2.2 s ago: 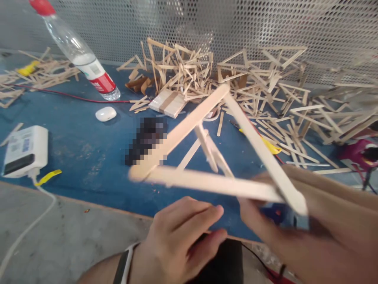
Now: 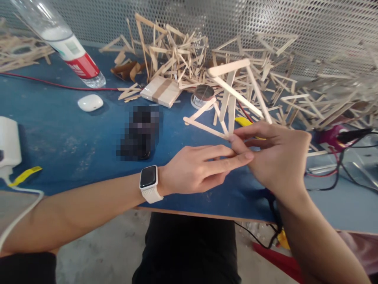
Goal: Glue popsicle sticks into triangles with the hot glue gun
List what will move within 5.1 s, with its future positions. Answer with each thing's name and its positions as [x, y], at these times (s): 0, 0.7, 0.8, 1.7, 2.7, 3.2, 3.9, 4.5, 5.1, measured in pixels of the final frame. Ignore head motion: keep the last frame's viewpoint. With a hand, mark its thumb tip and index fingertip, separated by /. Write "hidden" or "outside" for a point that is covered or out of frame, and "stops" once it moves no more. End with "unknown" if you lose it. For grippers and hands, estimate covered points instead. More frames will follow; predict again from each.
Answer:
popsicle stick structure of two joined triangles: [228, 96] [228, 96] [225, 94] [223, 96] [228, 101] [229, 101] [222, 107] [221, 108] [218, 110]
left hand: [223, 168]/[252, 161] [233, 151]/[223, 143] [233, 148]/[221, 136] [227, 146]/[222, 137] [229, 149]/[221, 138] [232, 152]/[218, 138] [234, 149]/[225, 143] [231, 140]/[225, 143] [230, 142]/[221, 148]
right hand: [230, 137]/[229, 134] [233, 134]/[231, 134] [232, 134]/[231, 136] [233, 136]/[231, 143] [231, 138]/[230, 139] [234, 136]/[231, 145] [229, 138]/[230, 148] [227, 139]/[231, 149] [222, 144]/[226, 147]

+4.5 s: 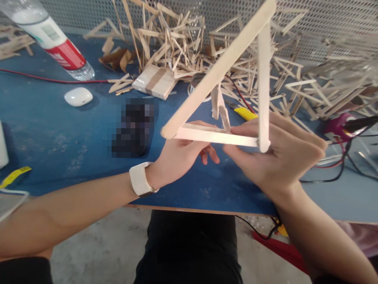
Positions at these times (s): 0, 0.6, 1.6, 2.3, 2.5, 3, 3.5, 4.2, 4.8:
left hand: [231, 132]/[223, 136] [229, 135]/[220, 142] [228, 133]/[222, 139] [231, 131]/[222, 142] [230, 132]/[222, 144] [224, 129]/[225, 144] [228, 128]/[224, 144] [226, 129]/[221, 144] [225, 134]/[223, 137]
right hand: [226, 132]/[231, 142] [221, 137]/[224, 141] [218, 138]/[226, 146] stops

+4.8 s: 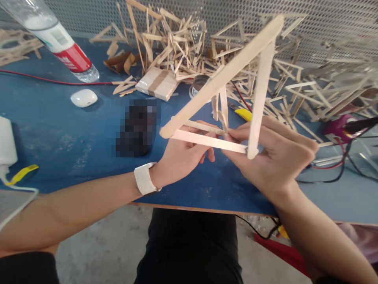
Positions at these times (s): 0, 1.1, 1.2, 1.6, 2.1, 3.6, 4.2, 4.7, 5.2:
popsicle stick structure of two joined triangles: [222, 95] [223, 93] [223, 93] [217, 96] stops
left hand: [226, 134]/[224, 137] [228, 130]/[224, 141] [227, 130]/[224, 141] [228, 133]/[220, 144] [230, 139]/[220, 140] [230, 137]/[221, 139] [229, 136]/[217, 142] stops
right hand: [218, 137]/[229, 145] [223, 135]/[231, 146] [223, 135]/[229, 147] [218, 139]/[229, 147] [217, 138]/[227, 147] [220, 137]/[221, 145] [217, 138]/[223, 146] [220, 137]/[224, 147] [216, 137]/[221, 144]

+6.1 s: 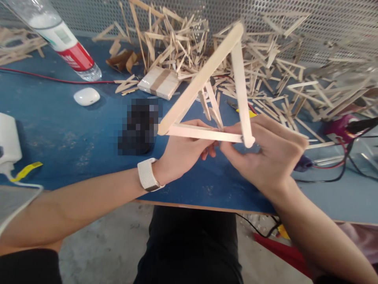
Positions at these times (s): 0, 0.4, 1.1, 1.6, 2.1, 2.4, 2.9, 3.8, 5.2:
popsicle stick structure of two joined triangles: [208, 93] [205, 92] [202, 92] [205, 91] [210, 87] [210, 88] [207, 87] [196, 94] [199, 100]
left hand: [232, 131]/[215, 141] [232, 131]/[216, 140] [235, 132]/[218, 133] [234, 136]/[219, 129] [220, 134]/[211, 129] [217, 133]/[212, 130] [235, 135]/[220, 128] [226, 129]/[216, 138] [219, 135]/[215, 138]
right hand: [227, 132]/[220, 138] [228, 133]/[221, 137] [226, 127]/[221, 126] [226, 126]/[222, 127] [231, 124]/[229, 122] [233, 124]/[230, 124] [232, 125]/[228, 125] [228, 128]/[224, 133] [224, 131]/[217, 136]

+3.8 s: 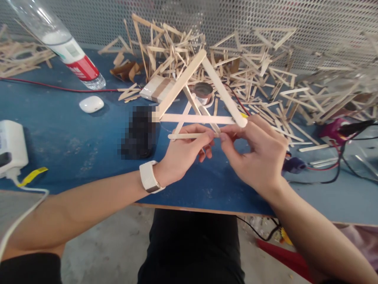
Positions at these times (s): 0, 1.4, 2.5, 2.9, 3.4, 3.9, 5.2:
popsicle stick structure of two joined triangles: [195, 103] [197, 107] [196, 105] [196, 103] [198, 99] [202, 102] [211, 88]
left hand: [223, 134]/[214, 142] [217, 139]/[213, 142] [221, 141]/[214, 147] [221, 147]/[217, 144] [226, 146]/[219, 142] [229, 138]/[211, 131] [230, 135]/[215, 129]
right hand: [225, 133]/[221, 138] [221, 136]/[215, 141] [226, 134]/[223, 146] [225, 134]/[223, 143] [224, 133]/[220, 139] [224, 132]/[224, 138] [224, 132]/[224, 136]

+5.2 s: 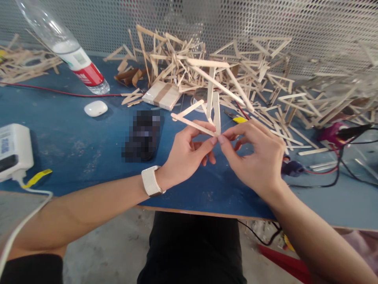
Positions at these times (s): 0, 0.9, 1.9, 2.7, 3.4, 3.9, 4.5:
popsicle stick structure of two joined triangles: [211, 95] [221, 97] [227, 100] [229, 101] [226, 100] [221, 96] [219, 95]
left hand: [230, 139]/[215, 133] [230, 144]/[218, 137] [230, 148]/[219, 140] [231, 149]/[219, 141] [229, 145]/[217, 141] [228, 141]/[215, 138] [227, 137]/[215, 137]
right hand: [224, 135]/[224, 140] [224, 140]/[227, 142] [225, 141]/[227, 144] [222, 143]/[226, 148] [228, 144]/[227, 150] [222, 138]/[221, 141] [225, 135]/[222, 138]

